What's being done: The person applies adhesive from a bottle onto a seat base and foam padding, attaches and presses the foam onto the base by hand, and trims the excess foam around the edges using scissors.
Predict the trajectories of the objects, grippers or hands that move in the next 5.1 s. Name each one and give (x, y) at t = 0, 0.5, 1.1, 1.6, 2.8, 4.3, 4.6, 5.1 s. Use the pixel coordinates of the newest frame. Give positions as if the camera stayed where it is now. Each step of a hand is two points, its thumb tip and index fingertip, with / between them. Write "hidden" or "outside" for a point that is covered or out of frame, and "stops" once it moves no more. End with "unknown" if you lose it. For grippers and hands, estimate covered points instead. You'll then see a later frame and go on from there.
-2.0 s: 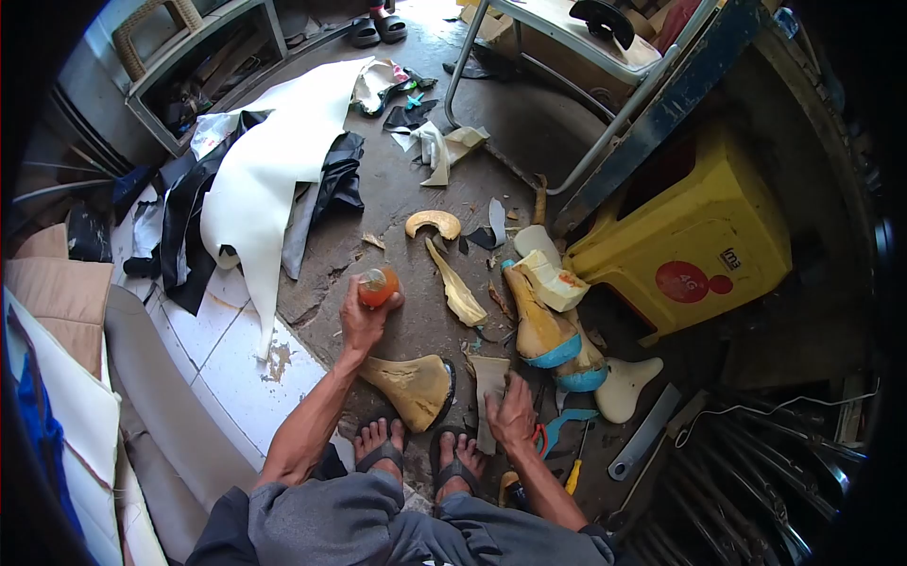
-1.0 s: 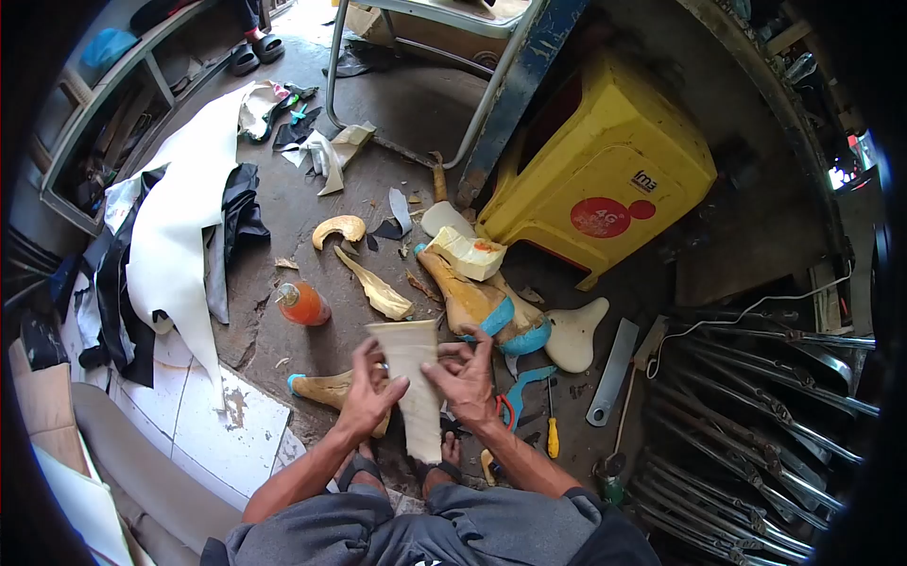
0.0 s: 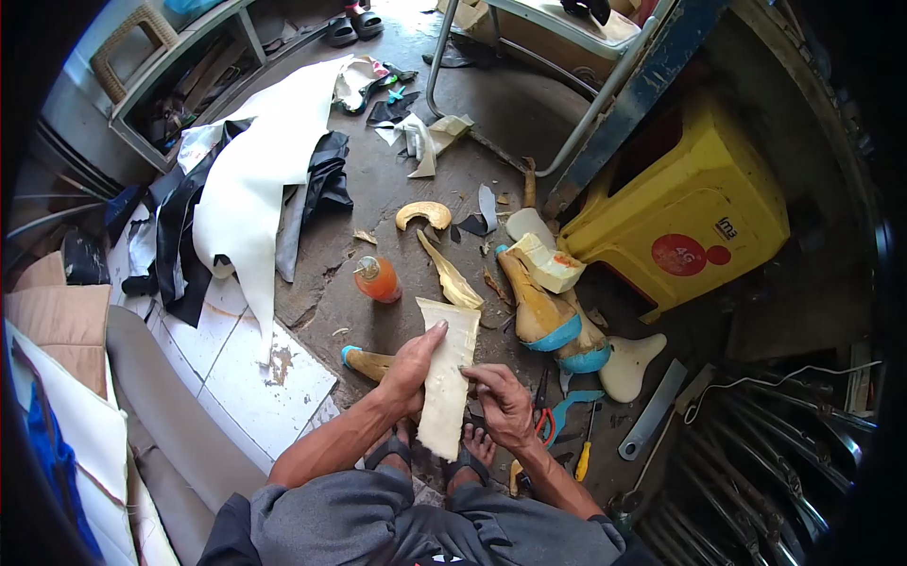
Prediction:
tapered cream foam strip: (448, 371) (448, 344) (447, 313) (476, 344) (475, 326) (451, 338) stops
left hand: (443, 325)/(464, 339) (435, 314)/(459, 323) (429, 296)/(454, 299) (402, 322)/(362, 310) (394, 290)/(374, 273) (437, 327)/(452, 321) stops
right hand: (484, 391)/(468, 369) (478, 408)/(459, 382) (487, 428)/(479, 398) (502, 390)/(531, 370) (471, 354)/(487, 324) (480, 380)/(461, 347) (501, 358)/(488, 312) (494, 370)/(474, 328)

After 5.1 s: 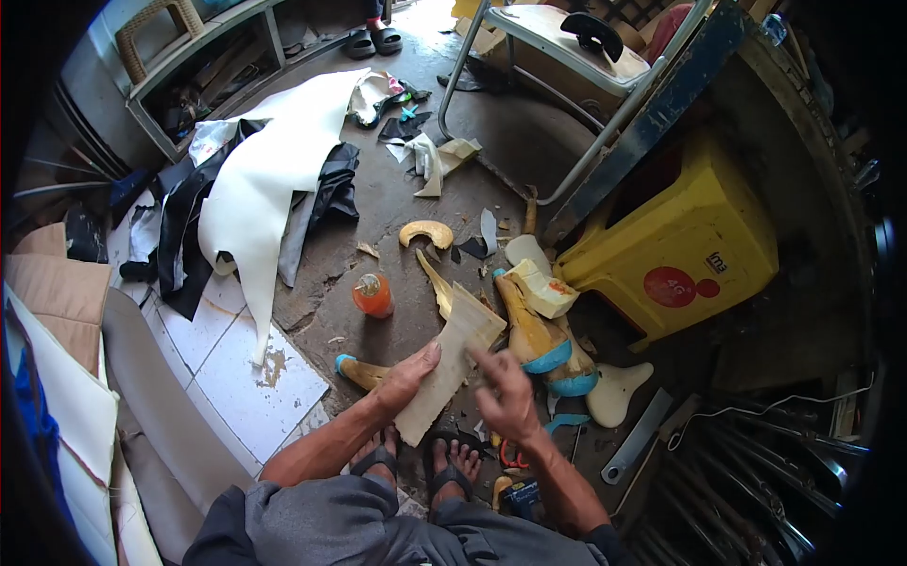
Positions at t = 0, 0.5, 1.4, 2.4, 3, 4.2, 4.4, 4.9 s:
bottle of orange adhesive: (373, 294) (373, 294) (373, 294) (436, 326) (382, 305) (391, 315) stops
tapered cream foam strip: (451, 358) (454, 363) (473, 344) (478, 399) (478, 399) (467, 344) (461, 333) (462, 335)
left hand: (439, 343)/(454, 339) (443, 345)/(457, 337) (456, 343)/(445, 326) (427, 330)/(427, 314) (391, 308)/(370, 293) (441, 350)/(458, 340) (436, 337)/(459, 331) (432, 334)/(458, 329)
right hand: (488, 386)/(471, 344) (477, 392)/(464, 342) (475, 399)/(507, 366) (459, 364)/(474, 318) (472, 394)/(500, 364) (466, 397)/(462, 362) (455, 426)/(430, 401) (478, 406)/(463, 373)

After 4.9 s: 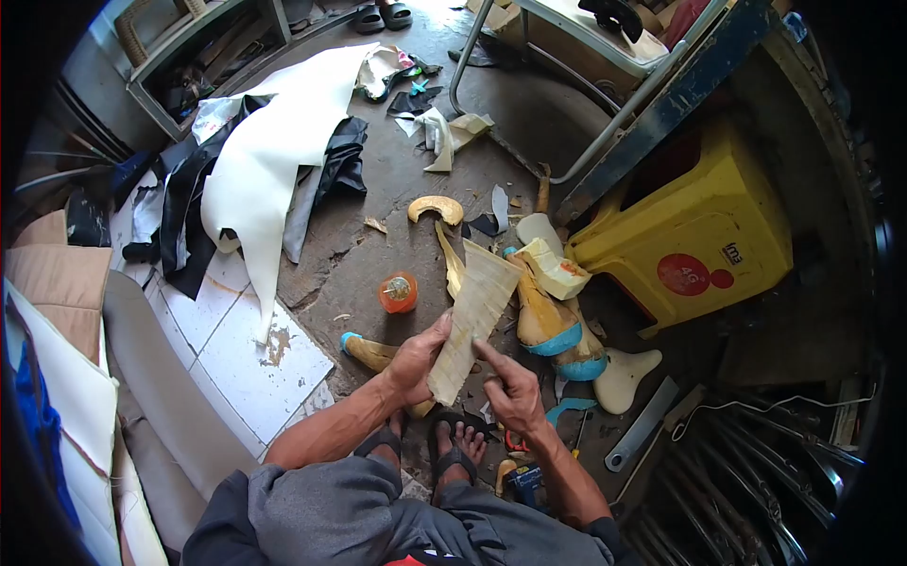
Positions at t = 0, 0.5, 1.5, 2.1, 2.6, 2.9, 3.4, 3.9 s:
tapered cream foam strip: (473, 316) (467, 314) (482, 329) (473, 331) (474, 331) (468, 337) stops
left hand: (441, 313)/(469, 309) (441, 311)/(477, 318) (452, 323)/(481, 323) (443, 326)/(476, 334) (447, 327)/(475, 324) (444, 334)/(473, 335) (438, 327)/(472, 338) (448, 339)/(462, 324)
right hand: (486, 389)/(472, 355) (469, 415)/(450, 383) (499, 380)/(492, 345) (460, 420)/(440, 391) (488, 377)/(477, 344) (506, 359)/(502, 325) (504, 370)/(511, 339) (501, 371)/(496, 354)

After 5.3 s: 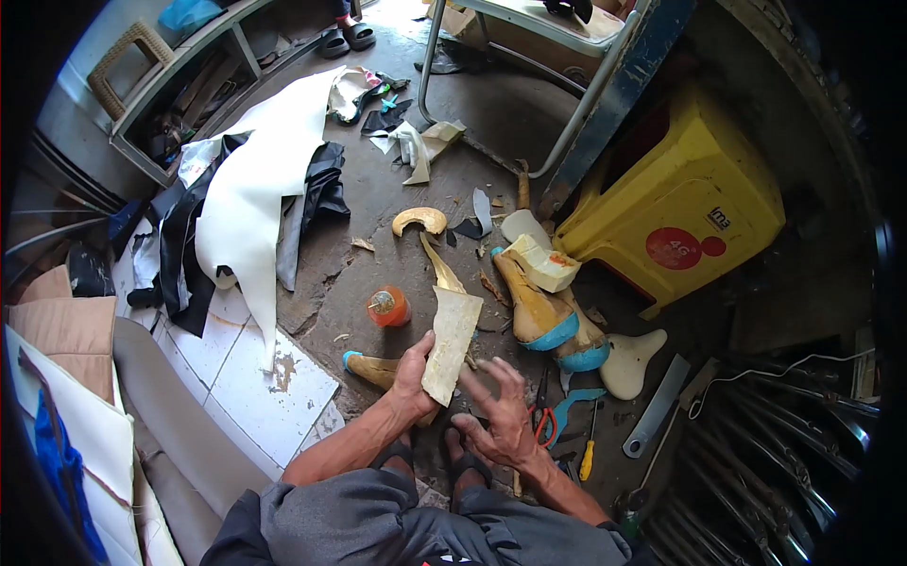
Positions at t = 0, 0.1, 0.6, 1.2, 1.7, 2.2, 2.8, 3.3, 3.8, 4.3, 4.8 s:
tapered cream foam strip: (451, 342) (455, 344) (455, 344) (496, 346) (496, 346) (496, 346) (496, 346) (495, 341) (495, 337) (496, 347) (496, 349)
brown bicycle seat base: (378, 371) (378, 371) (378, 371) (378, 371) (414, 383) (415, 373) (416, 364) (426, 359) (435, 350) (446, 352) (443, 368)
left hand: (430, 332)/(458, 333) (434, 331)/(462, 334) (437, 336)/(459, 332) (423, 352)/(427, 341) (404, 397)/(398, 353) (406, 390)/(387, 357) (412, 384)/(391, 365) (419, 375)/(398, 353) (434, 374)/(417, 358) (444, 386)/(423, 371) (441, 402)/(409, 368)
right hand: (460, 413)/(464, 378) (454, 422)/(456, 387) (485, 379)/(493, 355) (508, 393)/(530, 376) (507, 391)/(523, 364) (502, 389)/(517, 366) (503, 389)/(515, 364) (477, 392)/(498, 361) (472, 369)/(506, 341) (491, 385)/(514, 359) (511, 391)/(530, 366)

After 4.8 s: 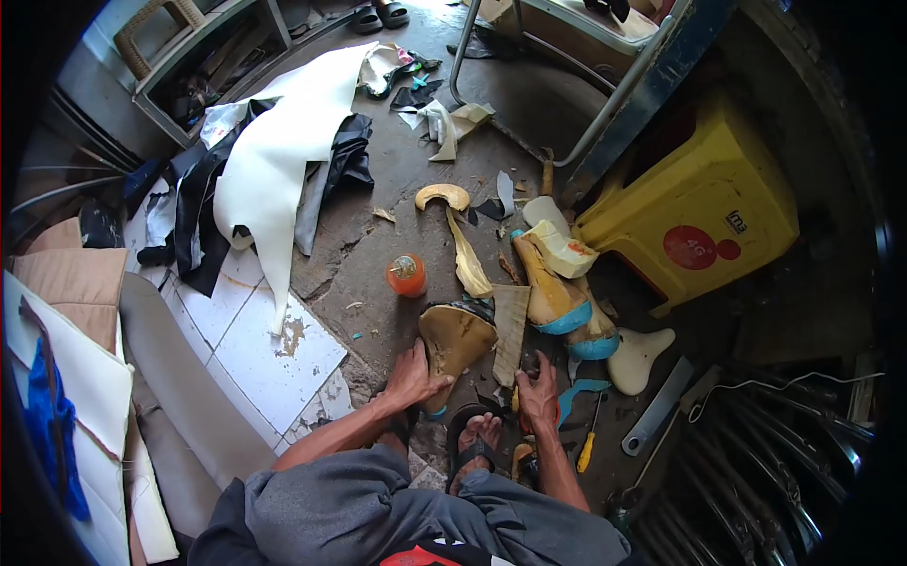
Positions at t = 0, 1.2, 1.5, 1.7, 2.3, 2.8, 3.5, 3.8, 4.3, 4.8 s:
tapered cream foam strip: (509, 330) (504, 321) (507, 320) (508, 309) (421, 349) (389, 352) (379, 347) (379, 342) (383, 340) (399, 345)
left hand: (449, 377)/(421, 341) (430, 344)/(434, 328) (441, 342)/(446, 324) (437, 344)/(442, 324) (428, 369)/(439, 367) (400, 376)/(407, 368) (392, 368)/(397, 362) (391, 365)/(397, 358) (394, 362)/(401, 358) (410, 367)/(416, 363)
right hand: (520, 373)/(540, 350) (528, 350)/(525, 326) (527, 351)/(527, 325) (532, 348)/(534, 327) (502, 362)/(509, 332) (484, 370)/(493, 339) (486, 358)/(502, 326) (467, 363)/(470, 330) (502, 368)/(496, 339) (501, 362)/(502, 339)

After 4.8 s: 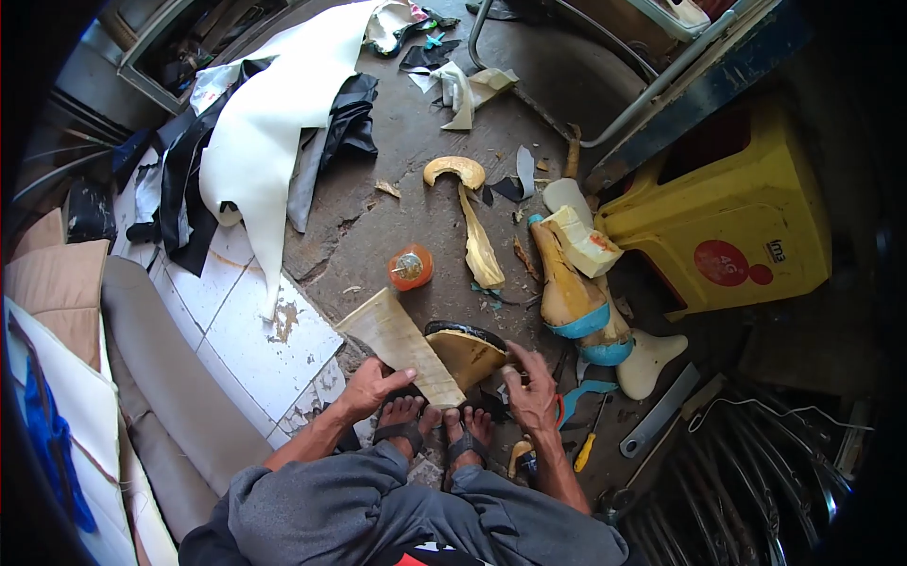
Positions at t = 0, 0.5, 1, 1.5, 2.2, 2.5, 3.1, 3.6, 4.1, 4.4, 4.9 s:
tapered cream foam strip: (400, 345) (482, 346) (480, 322) (477, 324) (475, 327) (487, 330) (479, 328) (475, 325) (464, 322) (467, 325) (477, 323)
left hand: (411, 372)/(418, 364) (431, 366)/(426, 351) (461, 326)/(473, 295) (454, 336)/(467, 310) (451, 337)/(462, 320) (452, 336)/(464, 319) (447, 340)/(458, 317) (449, 302)/(454, 286) (448, 300)/(459, 309) (445, 304)/(451, 317) (470, 302)/(469, 296)
right hand: (511, 370)/(513, 343) (539, 382)/(538, 358) (513, 342)/(509, 323) (507, 348)/(503, 330) (514, 366)/(507, 339) (526, 351)/(528, 322) (506, 360)/(509, 337) (514, 330)/(526, 305) (483, 316)/(482, 306) (491, 321)/(489, 304) (491, 303)/(491, 299)

